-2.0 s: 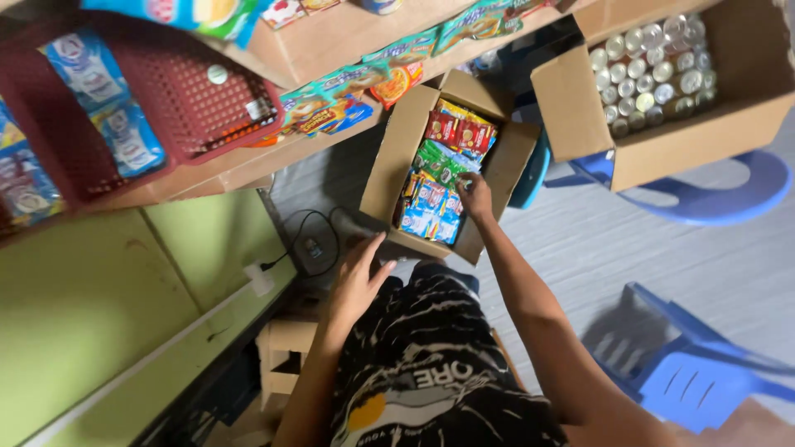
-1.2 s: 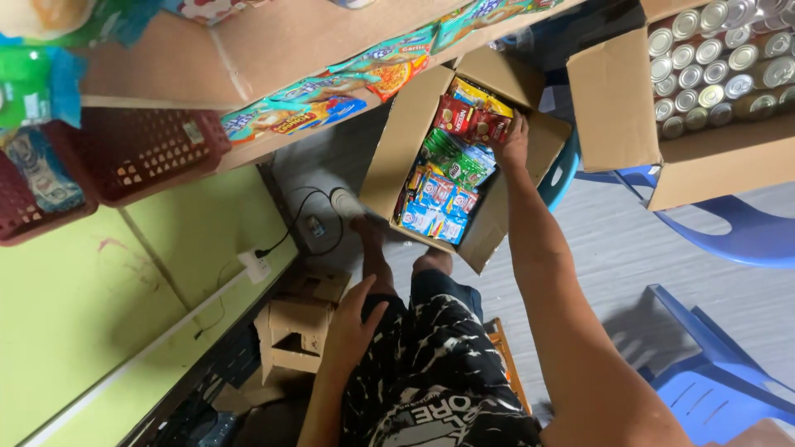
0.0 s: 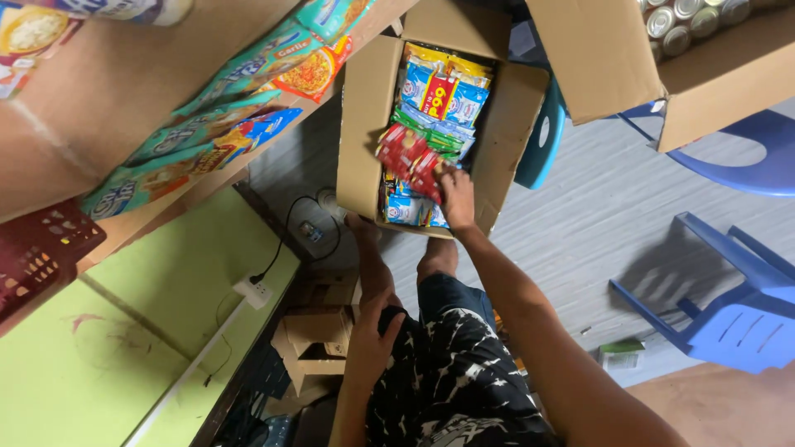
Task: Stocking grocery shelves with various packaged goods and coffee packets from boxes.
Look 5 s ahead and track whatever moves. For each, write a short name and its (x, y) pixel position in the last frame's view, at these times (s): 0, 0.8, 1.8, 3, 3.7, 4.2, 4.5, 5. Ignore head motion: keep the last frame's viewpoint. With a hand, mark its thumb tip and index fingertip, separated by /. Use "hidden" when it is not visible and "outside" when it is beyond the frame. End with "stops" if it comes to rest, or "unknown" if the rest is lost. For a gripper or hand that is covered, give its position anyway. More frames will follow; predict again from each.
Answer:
red coffee sachet bundle: (414, 160) (447, 169) (447, 169) (447, 169) hidden hidden hidden hidden
blue milk sachet pack with red and yellow P99 label: (441, 96) (438, 96) (414, 196) (428, 211) stops
Great Taste White coffee sachet bundle: hidden hidden (438, 87) (441, 102) (443, 302) (360, 410) outside outside
left hand: (400, 313)/(389, 288) (404, 315)/(393, 292) (411, 280)/(400, 257) (405, 291)/(393, 267) (397, 284)/(422, 272) outside/(319, 445) outside outside
right hand: (439, 184)/(442, 166) (449, 121)/(470, 88) (439, 209)/(439, 190) (437, 145)/(443, 141) (478, 323)/(484, 314) (415, 377)/(385, 331) outside outside

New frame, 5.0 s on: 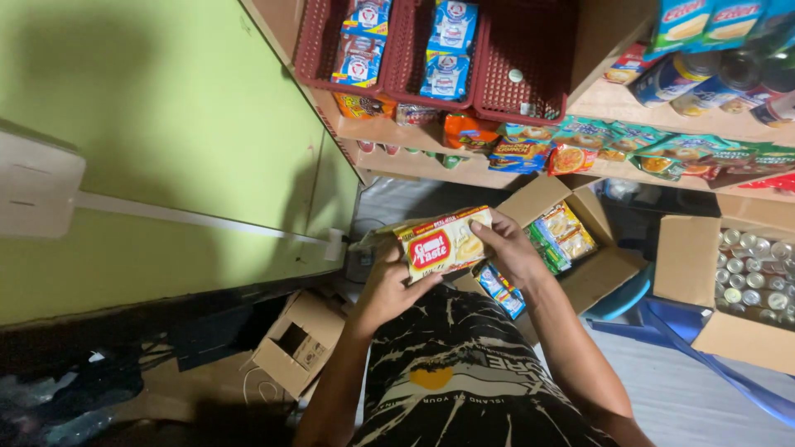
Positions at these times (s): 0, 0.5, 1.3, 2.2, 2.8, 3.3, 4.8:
Great Taste White coffee sachet bundle: (445, 245) (424, 210) (427, 218) (419, 218) (424, 231) (428, 236) (403, 199)
left hand: (438, 277)/(435, 256) (390, 221)/(390, 212) (390, 216)/(388, 206) (396, 214)/(397, 199) (404, 229)/(396, 215) (416, 243)/(411, 215) (370, 193)/(365, 174)
right hand: (474, 225)/(462, 218) (449, 224)/(448, 213) (457, 220)/(456, 214) (446, 221)/(450, 206) (453, 231)/(455, 223) (452, 234)/(451, 229) (487, 215)/(440, 210)

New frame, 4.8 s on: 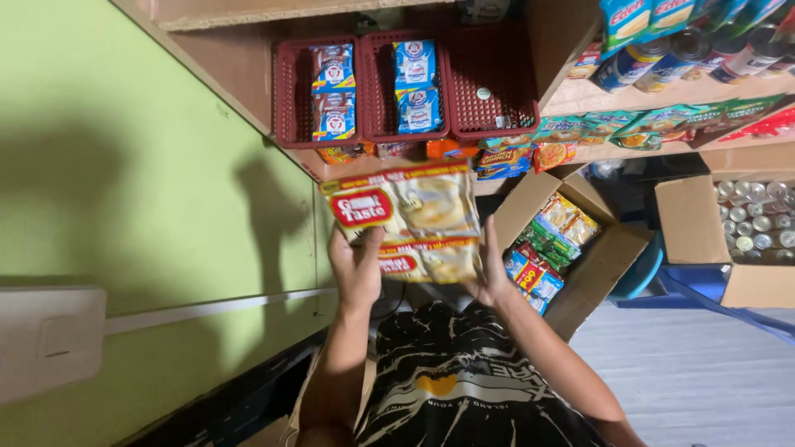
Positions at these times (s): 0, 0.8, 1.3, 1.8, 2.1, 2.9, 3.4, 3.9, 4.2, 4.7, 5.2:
Great Taste White coffee sachet bundle: (405, 223) (449, 213) outside outside outside outside outside outside outside outside hidden
left hand: (377, 228)/(367, 211) (422, 221)/(391, 181) outside unknown
right hand: (488, 218)/(441, 224) (477, 215)/(484, 178) (625, 165)/(617, 114) (600, 187)/(595, 152) (577, 191)/(573, 160) (561, 205)/(549, 182) (547, 212)/(535, 192) (534, 218)/(522, 199) (524, 222)/(511, 203) (524, 225)/(513, 207) (547, 227)/(539, 211)

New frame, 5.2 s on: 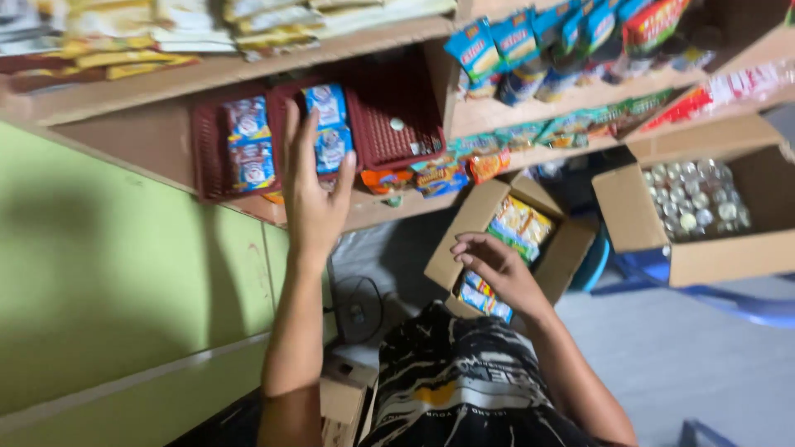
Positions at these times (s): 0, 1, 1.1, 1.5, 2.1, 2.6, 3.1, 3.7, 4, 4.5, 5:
Great Taste White coffee sachet bundle: (523, 223) (523, 223) (523, 223) (523, 223) (523, 223) (499, 209) (494, 218) (518, 179) (523, 191) (469, 232) (381, 228)
left hand: (350, 152)/(316, 112) (460, 281)/(456, 260) (465, 280)/(461, 260) (478, 267)/(475, 248) (487, 258)/(482, 246) (469, 267)/(461, 259) (466, 279)/(460, 269) (477, 276)/(474, 263) (475, 275)/(471, 261) (424, 233)/(433, 227) (367, 272)/(369, 261)
right hand: (465, 258)/(457, 242) (478, 280)/(475, 270) (482, 278)/(481, 270) (501, 268)/(505, 262) (494, 243)/(502, 237) (503, 227)/(511, 218) (506, 236)/(508, 238) (513, 214)/(514, 206) (528, 202)/(530, 198) (505, 235)/(508, 236) (435, 235)/(423, 229)

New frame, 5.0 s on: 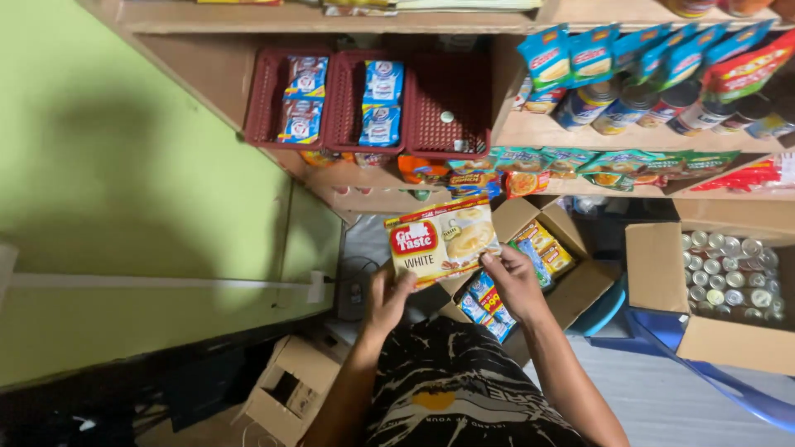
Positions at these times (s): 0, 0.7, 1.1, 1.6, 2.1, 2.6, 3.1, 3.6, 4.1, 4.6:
Great Taste White coffee sachet bundle: (443, 240) (424, 266) (424, 267) (425, 269) (425, 236) (400, 249) (424, 261) (405, 268) (404, 267) (413, 302)
left hand: (414, 274)/(418, 264) (390, 241)/(401, 237) (391, 242)/(397, 237) (397, 243)/(406, 240) (414, 250)/(395, 214) (384, 223)/(359, 192) (395, 269)/(402, 236) (397, 264)/(389, 245) (391, 269)/(386, 259) (427, 280)/(417, 269)
right hand: (486, 259)/(475, 249) (477, 248)/(464, 252) (485, 238)/(468, 251) (491, 232)/(470, 237) (496, 212)/(480, 202) (436, 271)/(469, 209) (467, 251)/(477, 224) (453, 264)/(459, 237) (457, 264)/(457, 253) (442, 273)/(439, 269)

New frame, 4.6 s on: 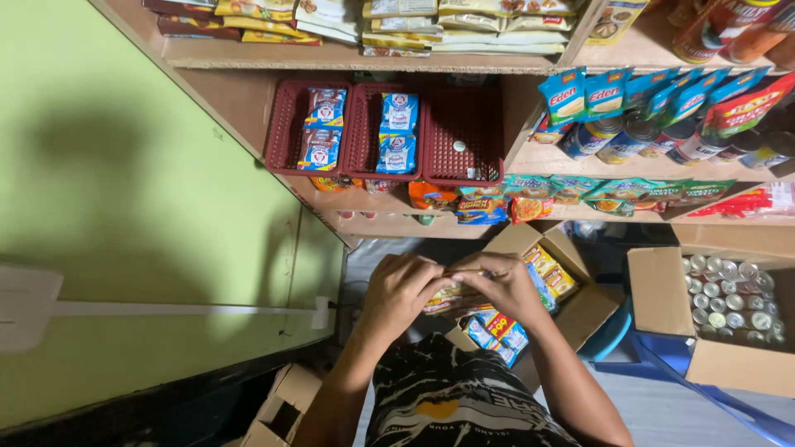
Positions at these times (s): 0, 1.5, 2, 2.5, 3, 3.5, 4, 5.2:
Great Taste White coffee sachet bundle: (452, 291) (386, 219) (403, 235) (421, 249) (433, 256) (420, 81) hidden outside
left hand: (448, 280)/(438, 270) (357, 226)/(350, 210) (362, 247)/(357, 228) (385, 246)/(373, 227) (399, 254)/(386, 237) (390, 87)/(345, 43) unknown
right hand: (458, 276)/(455, 272) (459, 277)/(468, 250) (481, 274)/(444, 253) (463, 284)/(437, 271) (459, 276)/(455, 257) (488, 275)/(478, 247) (488, 276)/(481, 256) (465, 288)/(457, 273)

